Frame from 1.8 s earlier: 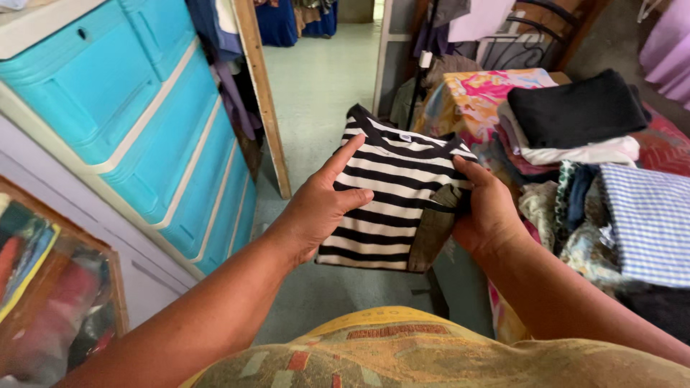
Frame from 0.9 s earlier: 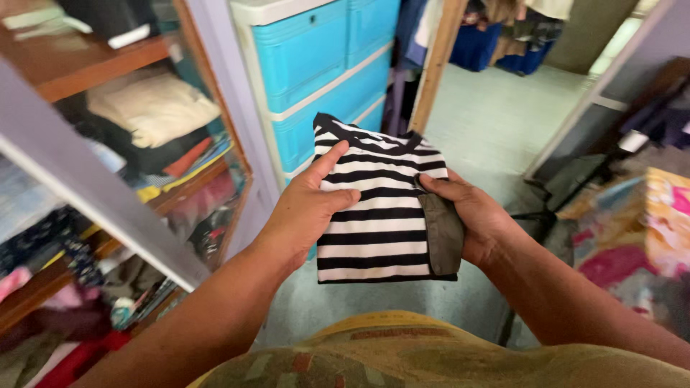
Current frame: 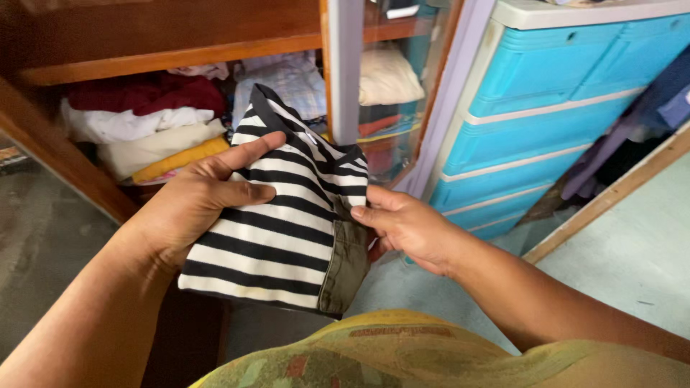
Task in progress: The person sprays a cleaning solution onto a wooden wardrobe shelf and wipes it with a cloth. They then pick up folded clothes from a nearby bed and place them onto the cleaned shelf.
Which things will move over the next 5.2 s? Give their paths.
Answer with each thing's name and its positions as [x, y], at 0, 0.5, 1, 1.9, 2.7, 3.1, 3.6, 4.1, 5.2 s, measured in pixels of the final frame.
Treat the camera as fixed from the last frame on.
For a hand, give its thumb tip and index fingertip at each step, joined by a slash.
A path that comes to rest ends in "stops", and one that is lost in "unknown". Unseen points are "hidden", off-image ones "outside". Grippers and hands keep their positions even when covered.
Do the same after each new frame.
black-and-white striped shirt: [289, 210] [241, 160] [297, 153] outside outside outside outside outside outside
wood-framed glass wardrobe door: [383, 97] [389, 104] [487, 132] [567, 52] stops
left hand: [270, 194]/[287, 140] [229, 147]/[242, 99] [291, 139]/[305, 94] outside outside outside outside [434, 6]/outside outside
right hand: [355, 209]/[337, 200] [307, 168]/[322, 143] [395, 204]/[437, 183] [473, 151]/[494, 151] [434, 28]/[443, 7] outside outside [429, 1]/outside [404, 27]/outside

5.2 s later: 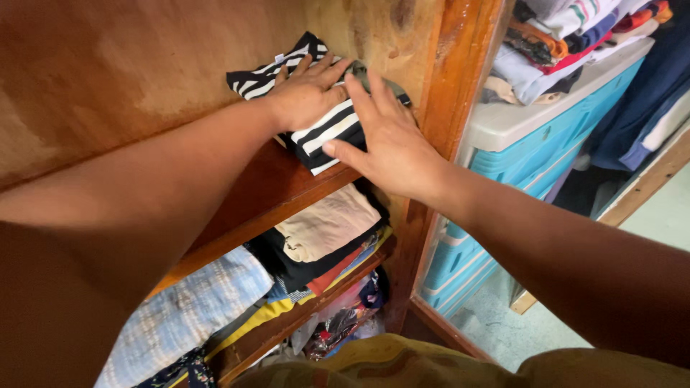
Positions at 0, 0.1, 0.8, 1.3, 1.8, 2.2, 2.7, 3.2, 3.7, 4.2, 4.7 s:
left hand: [351, 91]/[348, 58] [351, 96]/[345, 54] [346, 96]/[332, 75] [382, 135]/[368, 89] [424, 149]/[405, 87] [461, 179]/[453, 113] [470, 208]/[463, 137] [513, 376]/[526, 296] outside outside unknown
right hand: [328, 152]/[349, 81] [327, 169]/[348, 94] [336, 197]/[331, 118] [379, 173]/[374, 156] [423, 203]/[417, 175] [470, 250]/[468, 225] [497, 268]/[539, 240] outside outside unknown

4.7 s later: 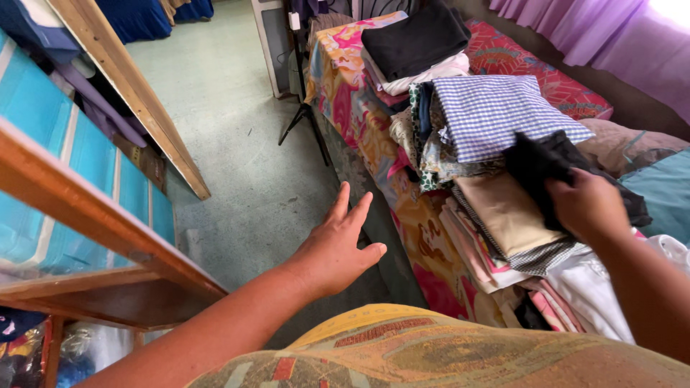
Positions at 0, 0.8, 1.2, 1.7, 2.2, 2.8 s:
black patterned folded garment: [566, 178] [369, 209] [365, 210] [360, 218] [201, 282] [112, 318]
left hand: [382, 250]/[365, 191] [347, 174]/[376, 177] [375, 140]/[403, 157] [269, 171]/[256, 159] [119, 202]/[209, 210] [35, 289]/[70, 271]
right hand: [551, 181]/[558, 179] [379, 230]/[373, 208] [372, 139]/[330, 144] [361, 136]/[327, 127] [218, 273]/[201, 228] [132, 270]/[140, 264]

